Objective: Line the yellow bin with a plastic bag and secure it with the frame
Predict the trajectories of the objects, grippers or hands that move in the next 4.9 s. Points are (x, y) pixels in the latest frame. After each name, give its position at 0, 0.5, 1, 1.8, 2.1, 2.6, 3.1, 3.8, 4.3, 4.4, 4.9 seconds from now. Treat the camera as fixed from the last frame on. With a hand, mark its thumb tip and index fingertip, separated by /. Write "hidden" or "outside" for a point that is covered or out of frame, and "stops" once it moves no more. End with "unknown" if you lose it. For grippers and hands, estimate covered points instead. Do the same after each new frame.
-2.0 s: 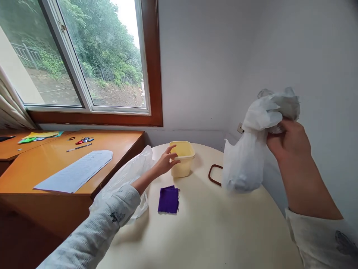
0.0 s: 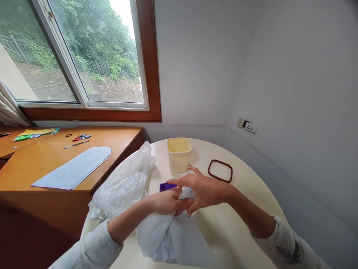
filled white plastic bag: (171, 232) (170, 223) (175, 191) (182, 199) (182, 199) (189, 187) (198, 183) (207, 185) (197, 207) (183, 206) (179, 201)
left hand: (193, 199)/(185, 216) (178, 217)/(191, 193) (176, 190)/(179, 196) (190, 179)/(191, 168) (190, 178)/(190, 162) (193, 187)/(195, 162) (190, 183)/(199, 168) (190, 177)/(199, 169) (190, 170)/(195, 168) (189, 172)/(193, 170) (185, 176)/(190, 174)
right hand: (186, 219)/(166, 183) (207, 204)/(216, 205) (218, 201)/(225, 202) (172, 212)/(166, 211) (171, 209)/(163, 203) (166, 202)/(162, 185) (170, 196)/(178, 168) unknown

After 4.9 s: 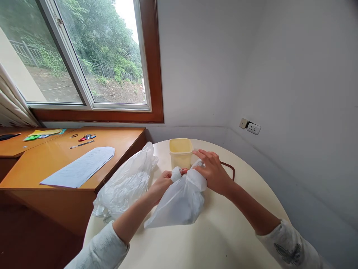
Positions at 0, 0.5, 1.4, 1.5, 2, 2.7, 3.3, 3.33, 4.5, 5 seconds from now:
filled white plastic bag: (180, 200) (187, 196) (182, 196) (179, 197) (175, 208) (172, 213) (183, 209) (183, 209) (214, 135) (208, 145)
left hand: (187, 176)/(191, 173) (191, 185)/(195, 182) (191, 179)/(193, 169) (191, 181)/(192, 171) (195, 193)/(196, 192) (193, 197)/(193, 198) (188, 174)/(188, 176) (187, 172)/(187, 175) (183, 187)/(185, 189) (180, 187)/(182, 190)
right hand: (201, 170)/(195, 171) (196, 174)/(194, 168) (191, 177)/(186, 176) (192, 178)/(185, 181) (198, 185)/(179, 185) (200, 211)/(191, 196) (193, 191)/(194, 184) (192, 191)/(193, 185) (220, 134)/(219, 131) (212, 143)/(213, 142)

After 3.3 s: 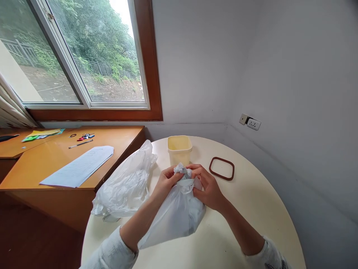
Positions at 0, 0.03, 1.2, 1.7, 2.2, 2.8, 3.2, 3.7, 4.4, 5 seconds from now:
filled white plastic bag: (178, 209) (178, 209) (211, 131) (206, 142) (209, 145) stops
yellow plastic bin: (180, 149) (180, 149) (180, 149) (180, 149) (180, 149) (180, 149) (180, 149) (180, 149) (179, 153) (183, 170)
purple cloth: (169, 182) (169, 182) (169, 182) (169, 182) (169, 182) (169, 182) (169, 182) (166, 185) (202, 175) (182, 176)
left hand: (185, 172)/(186, 175) (184, 170)/(185, 173) (181, 185)/(183, 187) (178, 185)/(181, 187) (179, 185)/(182, 187) (178, 186)/(181, 188) (166, 179)/(169, 182) (161, 175)/(162, 177) (177, 158)/(175, 157) (178, 184)/(176, 184)
right hand: (191, 189)/(192, 183) (190, 189)/(191, 183) (219, 131)/(218, 127) (211, 140)/(212, 138) unknown

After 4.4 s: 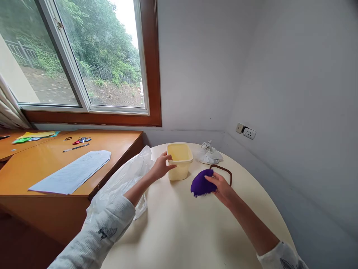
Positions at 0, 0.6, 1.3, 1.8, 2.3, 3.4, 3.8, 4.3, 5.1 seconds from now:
yellow plastic bin: (180, 161) (185, 177) (188, 180) (189, 185) (190, 189) (192, 178) (188, 182) (192, 191) (199, 189)
purple cloth: (202, 183) (183, 183) (180, 184) (178, 184) (182, 186) (194, 190) (179, 194) hidden hidden
left hand: (177, 165)/(175, 164) (178, 192)/(177, 191) (181, 200)/(177, 189) (182, 205)/(177, 188) (181, 209)/(178, 196) (179, 198)/(177, 174) (188, 202)/(174, 177) (189, 212)/(181, 184) (189, 210)/(188, 168)
right hand: (205, 175)/(203, 173) (193, 160)/(190, 154) unknown

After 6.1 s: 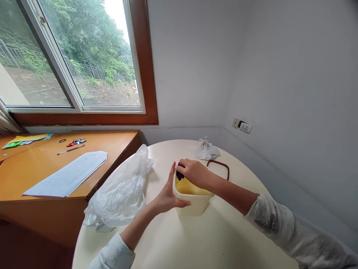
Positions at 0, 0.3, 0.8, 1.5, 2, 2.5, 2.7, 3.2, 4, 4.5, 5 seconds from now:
yellow plastic bin: (193, 191) (194, 188) (195, 190) (195, 190) (195, 189) (183, 178) (180, 169) (178, 167) stops
purple cloth: (180, 173) (187, 160) (184, 181) (174, 184) (209, 156) (221, 172) (216, 177) (214, 185) (202, 249) (191, 240) (200, 192)
brown bin frame: (218, 170) (218, 170) (218, 170) (218, 170) (218, 170) (218, 170) (219, 169) (224, 177) (211, 216) (185, 214) (176, 221)
left hand: (190, 204)/(173, 162) (191, 204)/(173, 163) (192, 204)/(180, 170) (192, 204)/(174, 165) (190, 206)/(175, 166) (182, 188)/(163, 161) (176, 176)/(160, 157) (170, 190)/(169, 185) (193, 199)/(196, 194) (174, 192)/(179, 189) (171, 189)/(171, 200)
right hand: (185, 171)/(181, 172) (192, 163)/(186, 159) (190, 183)/(177, 183) (186, 185)/(174, 190) (213, 156)/(207, 160) (224, 165)/(218, 169) (224, 178)/(217, 174) (217, 183)/(216, 184) (206, 251)/(204, 240) (200, 236)/(193, 233) (208, 192)/(196, 186)

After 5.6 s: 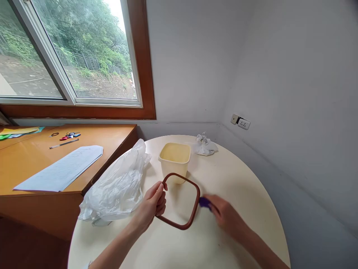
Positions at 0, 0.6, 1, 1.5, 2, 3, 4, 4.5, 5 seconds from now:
empty white plastic bag: (116, 186) (116, 186) (116, 186) (116, 186) (121, 186) (156, 202) (207, 132) (183, 135) (175, 150)
purple cloth: (205, 203) (224, 179) (226, 182) (226, 182) (226, 182) (226, 182) (226, 182) (226, 182) hidden
brown bin frame: (177, 201) (185, 207) (192, 199) (230, 178) (228, 182) (226, 181) (226, 181) (226, 181) hidden
left hand: (166, 182)/(166, 192) (171, 189)/(173, 199) (175, 189)/(178, 197) (171, 200)/(176, 204) (89, 222)/(111, 181) (150, 221)/(145, 170) (180, 149)/(179, 148) unknown
right hand: (212, 203)/(204, 195) (227, 184)/(226, 174) (213, 193)/(207, 188) (238, 177)/(236, 179) (238, 177)/(241, 176) (169, 190)/(165, 177) (222, 130)/(224, 126) (190, 130)/(188, 127) (166, 149)/(167, 150)

